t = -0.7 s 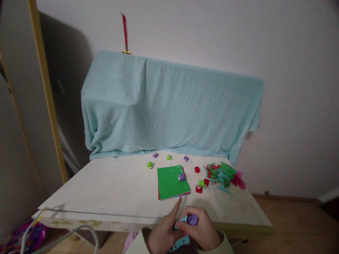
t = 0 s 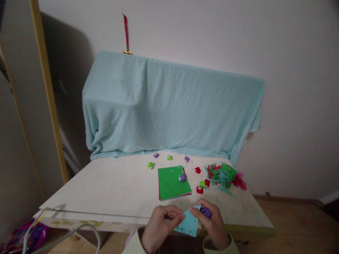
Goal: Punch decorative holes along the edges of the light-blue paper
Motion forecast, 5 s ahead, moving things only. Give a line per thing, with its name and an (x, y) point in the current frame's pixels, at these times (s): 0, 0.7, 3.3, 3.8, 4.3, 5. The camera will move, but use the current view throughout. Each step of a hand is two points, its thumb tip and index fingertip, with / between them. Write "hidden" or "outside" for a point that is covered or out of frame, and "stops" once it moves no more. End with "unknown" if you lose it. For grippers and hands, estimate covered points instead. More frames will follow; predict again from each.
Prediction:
light-blue folded paper triangle: (188, 222) (190, 218) (172, 194) (170, 183) (173, 184) (178, 190)
purple craft punch: (206, 212) (212, 215) hidden hidden (180, 196) (176, 202)
left hand: (185, 215)/(185, 220) (179, 211)/(179, 216) (177, 212)/(176, 206) (171, 190)/(173, 194) (173, 194)/(172, 197) (172, 196)/(171, 203)
right hand: (192, 208)/(195, 216) (206, 198)/(205, 210) unknown

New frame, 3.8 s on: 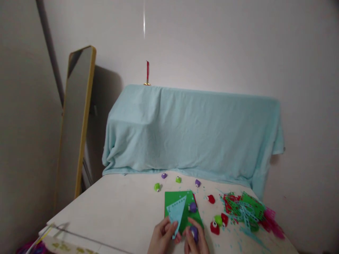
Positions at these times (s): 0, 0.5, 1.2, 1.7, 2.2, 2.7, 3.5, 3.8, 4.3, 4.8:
light-blue folded paper triangle: (177, 212) (180, 214) (186, 223) (188, 227) (188, 229) (186, 228) (187, 234) (184, 233) (183, 233) (180, 228)
purple craft punch: hidden (188, 233) (183, 241) (183, 243) (186, 244) (189, 241) (191, 244) (189, 245) (189, 244) (188, 241)
left hand: (178, 222)/(180, 228) (180, 228)/(179, 233) (179, 230)/(177, 241) (181, 232)/(178, 245) (183, 233)/(183, 244) (182, 232)/(182, 245) (184, 236)/(185, 251) (183, 234)/(184, 248) (181, 231)/(182, 248) (177, 227)/(179, 235)

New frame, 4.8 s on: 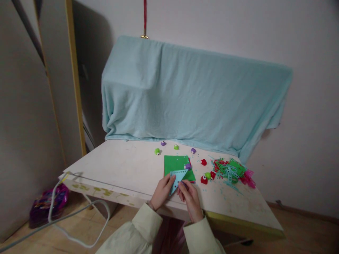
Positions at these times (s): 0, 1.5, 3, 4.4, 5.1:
light-blue folded paper triangle: (177, 178) (179, 181) (179, 185) (177, 181) (171, 174)
purple craft punch: (183, 186) (184, 183) (184, 187) (192, 182) (206, 175)
left hand: (175, 177)/(176, 182) (178, 178)/(181, 186) (179, 181)/(181, 189) (177, 179)/(177, 187) (167, 170)/(172, 164)
right hand: (181, 183)/(179, 188) (184, 182)/(184, 184) (183, 182)/(181, 186) (198, 177)/(190, 180) (209, 169)/(204, 168)

